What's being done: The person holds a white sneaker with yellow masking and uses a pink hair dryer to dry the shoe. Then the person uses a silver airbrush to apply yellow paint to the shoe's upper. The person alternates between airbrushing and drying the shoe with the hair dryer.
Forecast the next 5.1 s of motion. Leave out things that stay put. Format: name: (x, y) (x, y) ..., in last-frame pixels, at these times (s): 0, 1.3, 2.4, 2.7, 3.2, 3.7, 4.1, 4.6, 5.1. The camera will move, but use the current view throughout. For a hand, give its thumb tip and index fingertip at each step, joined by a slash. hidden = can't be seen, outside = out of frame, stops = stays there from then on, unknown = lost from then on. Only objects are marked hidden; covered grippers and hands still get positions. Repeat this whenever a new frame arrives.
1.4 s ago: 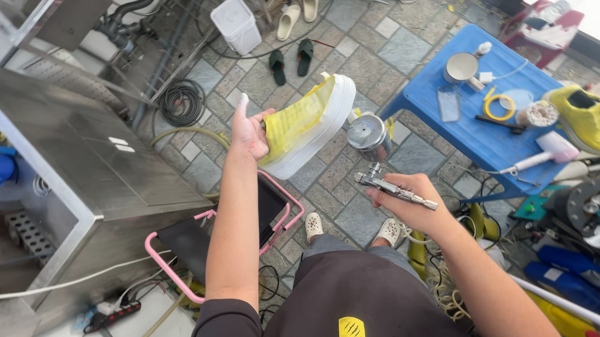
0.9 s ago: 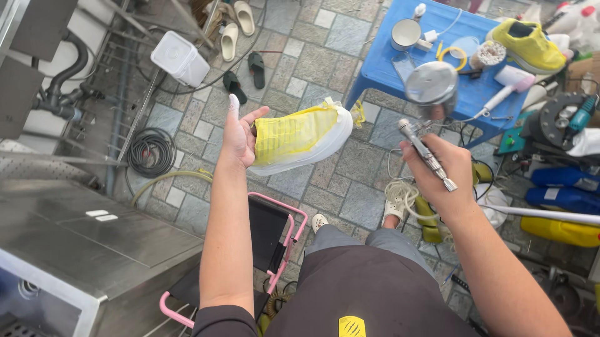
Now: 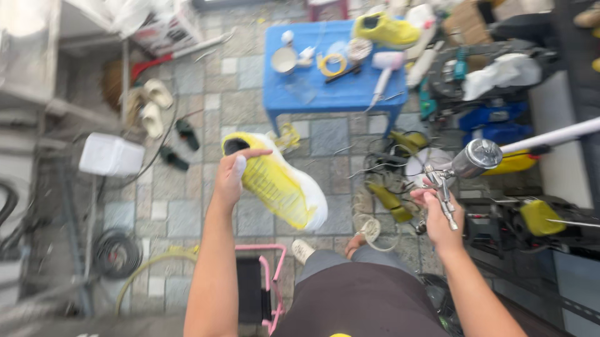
white sneaker with yellow masking: (277, 183) (351, 140) (342, 129) (315, 104) (278, 95) (210, 78) (185, 92) (179, 131) (186, 131)
silver airbrush: (452, 172) outside outside outside hidden hidden hidden hidden hidden
pink hair dryer: (387, 64) (387, 64) (387, 64) (387, 64) (387, 64) (447, 83) (336, 84) (271, 54) (245, 45)
left hand: (241, 155)/(267, 154) (347, 104)/(353, 109) (331, 97)/(339, 95) (283, 88)/(286, 77) (240, 89)/(247, 82) (192, 94)/(183, 62) (154, 119)/(160, 92) (113, 150)/(143, 127) (115, 148)/(152, 125)
right hand: (428, 193)/(424, 178) (562, 249)/(567, 259) (529, 228)/(534, 246) (468, 166)/(480, 167) (416, 105)/(435, 101) (432, 124)/(435, 126) (369, 137)/(363, 135) (315, 115)/(307, 100) (284, 83)/(280, 76)

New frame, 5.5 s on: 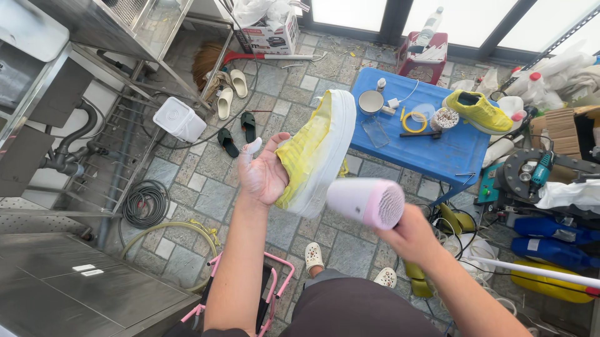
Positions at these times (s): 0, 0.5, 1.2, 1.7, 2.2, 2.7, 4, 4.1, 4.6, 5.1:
white sneaker with yellow masking: (315, 153) (325, 152) (322, 162) (323, 164) (321, 160) (324, 162) (325, 159) (325, 161) (325, 158) (331, 166)
pink hair dryer: (367, 203) (375, 230) (434, 220) (435, 220) (430, 216) (426, 181) (386, 235) (387, 218) (391, 205) (424, 206)
left hand: (253, 140)/(286, 134) (263, 139)/(286, 141) (278, 142)/(284, 153) (273, 141)/(285, 151) (277, 143)/(290, 146) (280, 145)/(296, 148) (285, 144)/(299, 151) (285, 143)/(296, 149) (286, 141)/(294, 142) (292, 141)/(297, 134)
right hand: (373, 227)/(371, 215) (362, 240)/(368, 225) (397, 222)/(398, 199) (396, 226)/(401, 205) (393, 222)/(397, 206) (399, 205)/(408, 186) (383, 237)/(383, 219) (381, 230)/(384, 210) (374, 225)/(382, 212) (422, 223)/(421, 198)

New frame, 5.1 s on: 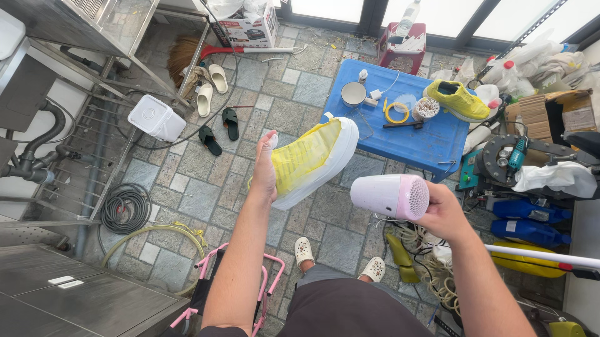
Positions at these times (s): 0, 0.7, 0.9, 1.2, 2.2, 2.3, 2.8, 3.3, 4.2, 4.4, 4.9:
white sneaker with yellow masking: (311, 161) (311, 167) (312, 169) (308, 177) (301, 184) (301, 185) (303, 183) (303, 171) (305, 177) (308, 180) (315, 182)
pink hair dryer: (391, 197) (416, 165) (418, 165) (421, 167) (379, 178) (378, 171) (365, 193) (359, 225) (364, 208) (374, 196) (384, 199)
left hand: (271, 138)/(275, 131) (271, 145)/(277, 130) (273, 147)/(279, 129) (280, 153)/(282, 127) (305, 170)/(283, 129) (304, 171)/(286, 127) (303, 167)/(285, 125) (309, 151)/(282, 123) (305, 153)/(284, 130) (307, 160)/(288, 132) (316, 168)/(302, 131)
right hand: (403, 212)/(401, 188) (422, 187)/(423, 168) (423, 187)/(424, 171) (428, 190)/(426, 175) (381, 197)/(384, 184) (381, 189)/(385, 177) (373, 218)/(372, 204) (372, 243)/(367, 223) (370, 229)/(368, 209) (378, 217)/(381, 196) (387, 223)/(391, 198)

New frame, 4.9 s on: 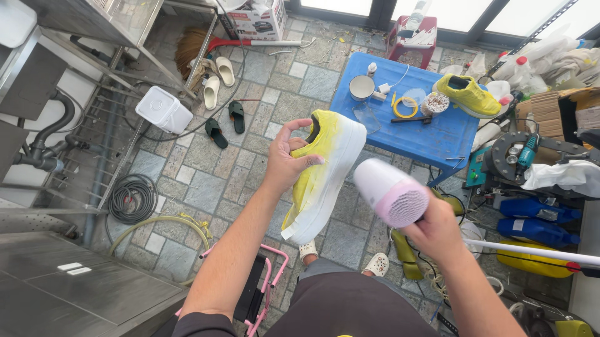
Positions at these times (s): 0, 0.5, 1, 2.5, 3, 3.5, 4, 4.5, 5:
white sneaker with yellow masking: (322, 174) (322, 172) (325, 175) (310, 167) (312, 174) (309, 174) (310, 164) (307, 157) (310, 157)
pink hair dryer: (391, 193) (376, 216) (392, 185) (380, 209) (397, 208) (408, 209) (403, 192) (391, 199) (368, 218)
left hand: (323, 160)/(309, 123) (322, 155)/(307, 124) (315, 153)/(306, 125) (310, 128)/(291, 125) (307, 141)/(276, 136) (297, 165)/(286, 137) (274, 170)/(271, 149) (280, 170)/(266, 147) (280, 167)/(274, 159)
right hand: (393, 217)/(398, 192) (386, 234)/(381, 221) (393, 212)/(395, 191) (387, 232)/(384, 211) (403, 224)/(398, 200) (414, 219)/(411, 197) (394, 209)/(398, 189) (384, 211)/(388, 197) (373, 226)/(375, 210)

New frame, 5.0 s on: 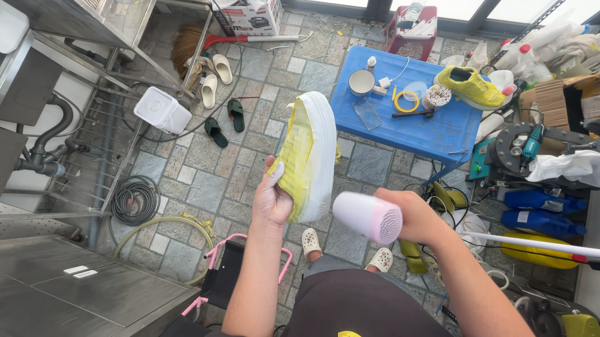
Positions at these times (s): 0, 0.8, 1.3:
white sneaker with yellow masking: (308, 156) (294, 146) (291, 142)
pink hair dryer: (368, 217) (371, 204) (350, 231)
left hand: (278, 166)/(272, 158) (268, 155)/(268, 151) (264, 149)/(260, 149)
right hand: (373, 225)/(375, 209) (368, 221)/(370, 203) (357, 232)/(359, 219)

